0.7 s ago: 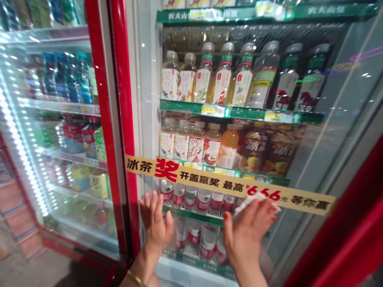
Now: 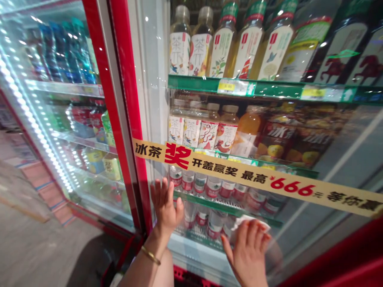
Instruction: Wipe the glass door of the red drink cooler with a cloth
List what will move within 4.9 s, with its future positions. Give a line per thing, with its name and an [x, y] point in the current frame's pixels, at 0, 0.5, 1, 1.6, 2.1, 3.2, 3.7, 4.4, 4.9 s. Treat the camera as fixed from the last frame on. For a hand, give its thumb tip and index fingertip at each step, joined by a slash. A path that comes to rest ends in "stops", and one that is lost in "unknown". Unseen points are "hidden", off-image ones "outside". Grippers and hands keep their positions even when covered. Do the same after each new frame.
white wiping cloth: [250, 225] [262, 228] [274, 226] [332, 218] [330, 213] [256, 175] [223, 169] [255, 187] [338, 162]
left hand: [178, 196]/[172, 182] [177, 196]/[172, 181] [180, 193]/[174, 176] [185, 188]/[184, 174] [182, 188]/[180, 175] [183, 187]/[183, 177] [183, 187]/[182, 176] [179, 187]/[182, 175] [206, 142]/[209, 111]
right hand: [228, 229]/[254, 218] [235, 228]/[265, 220] [240, 226]/[274, 217] [274, 217]/[327, 219] [273, 211]/[328, 214] [222, 192]/[253, 176] [203, 193]/[220, 173] [220, 201]/[245, 180] [270, 175]/[328, 151]

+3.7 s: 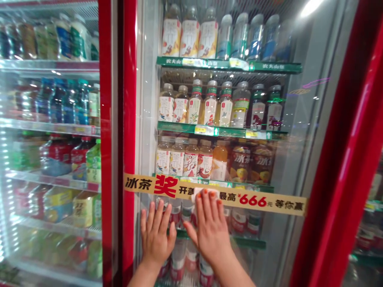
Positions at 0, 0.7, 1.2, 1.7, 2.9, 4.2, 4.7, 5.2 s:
white wiping cloth: [205, 195] [229, 206] [268, 179] [242, 209] [285, 232] [267, 284] [274, 279] [270, 274]
left hand: [170, 220]/[170, 206] [167, 220]/[170, 205] [189, 172]/[189, 151] [188, 173]/[188, 153] [188, 175]/[188, 155] [181, 218]/[184, 203] [174, 262]/[175, 249] [176, 260]/[177, 248]
right hand: [190, 222]/[202, 198] [206, 227]/[221, 201] [238, 194]/[262, 172] [226, 230]/[238, 204] [251, 242]/[280, 234] [239, 286]/[261, 281] [242, 284]/[268, 282] [235, 278]/[262, 275]

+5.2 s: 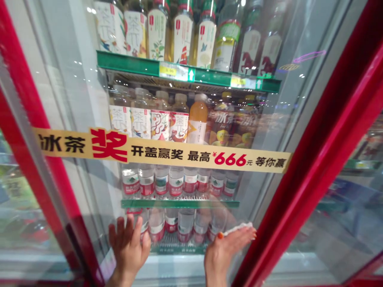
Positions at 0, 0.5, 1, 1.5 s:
white wiping cloth: [239, 229] [234, 209] [213, 189] [199, 180]
left hand: [144, 230]/[139, 220] [144, 228]/[139, 221] [142, 229]/[138, 222] [144, 230]/[126, 224]
right hand: [206, 236]/[231, 231] [205, 222]/[233, 214] [185, 208]/[210, 192] [171, 206]/[188, 183]

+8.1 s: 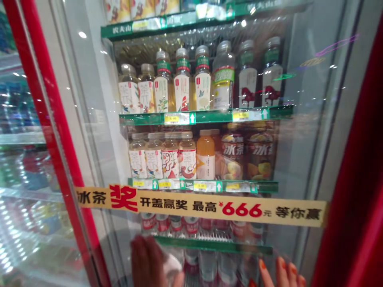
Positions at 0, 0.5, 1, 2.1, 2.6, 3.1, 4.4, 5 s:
white wiping cloth: [169, 261] [167, 250] [166, 262] [291, 209] [245, 214] [197, 229] [216, 237] [223, 283]
left hand: [180, 254]/[155, 235] [182, 247]/[157, 232] [180, 255]/[154, 235] [144, 243]/[124, 227] [148, 237]/[128, 224] [149, 235]/[129, 223] [148, 236]/[128, 224] [149, 237]/[132, 224]

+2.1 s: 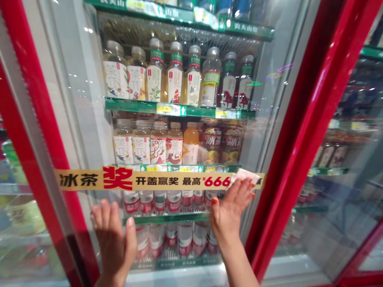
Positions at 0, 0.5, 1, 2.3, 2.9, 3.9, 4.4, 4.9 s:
white wiping cloth: [245, 179] [218, 185] [182, 203] [196, 207] [199, 241] [207, 201] [231, 191] [152, 216]
left hand: [133, 222]/[116, 208] [136, 218]/[119, 206] [136, 216]/[119, 205] [137, 217]/[120, 206] [136, 219]/[120, 207] [137, 217]/[121, 206] [138, 220]/[124, 209] [144, 256]/[122, 254]
right hand: [204, 204]/[229, 188] [193, 211]/[216, 186] [167, 228]/[180, 196] [175, 225]/[196, 205] [180, 261]/[187, 240] [178, 222]/[193, 201] [202, 212]/[218, 196] [147, 253]/[138, 228]

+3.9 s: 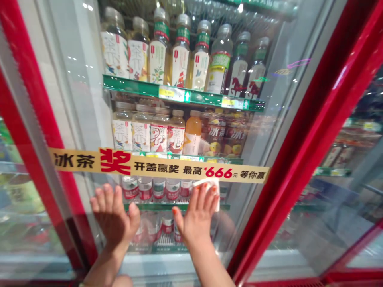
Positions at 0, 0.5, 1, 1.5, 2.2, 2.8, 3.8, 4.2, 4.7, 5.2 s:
white wiping cloth: [206, 191] [232, 182] [150, 201] [111, 219] [234, 168] [221, 142] [204, 162] [184, 102] [84, 119] [89, 111]
left hand: [135, 201]/[118, 189] [136, 204]/[122, 192] [141, 237]/[120, 234] [144, 237]/[126, 231] [124, 200]/[105, 189] [126, 127]/[113, 87] [148, 123]/[141, 83] [132, 152]/[122, 125] [120, 172]/[82, 153] [120, 172]/[83, 152]
right hand: [175, 208]/[192, 189] [201, 201]/[218, 186] [144, 235]/[136, 211] [117, 245]/[104, 226] [200, 185]/[215, 168] [195, 174]/[219, 139] [195, 193]/[191, 150] [172, 150]/[178, 105] [99, 141]/[74, 116] [102, 153]/[82, 119]

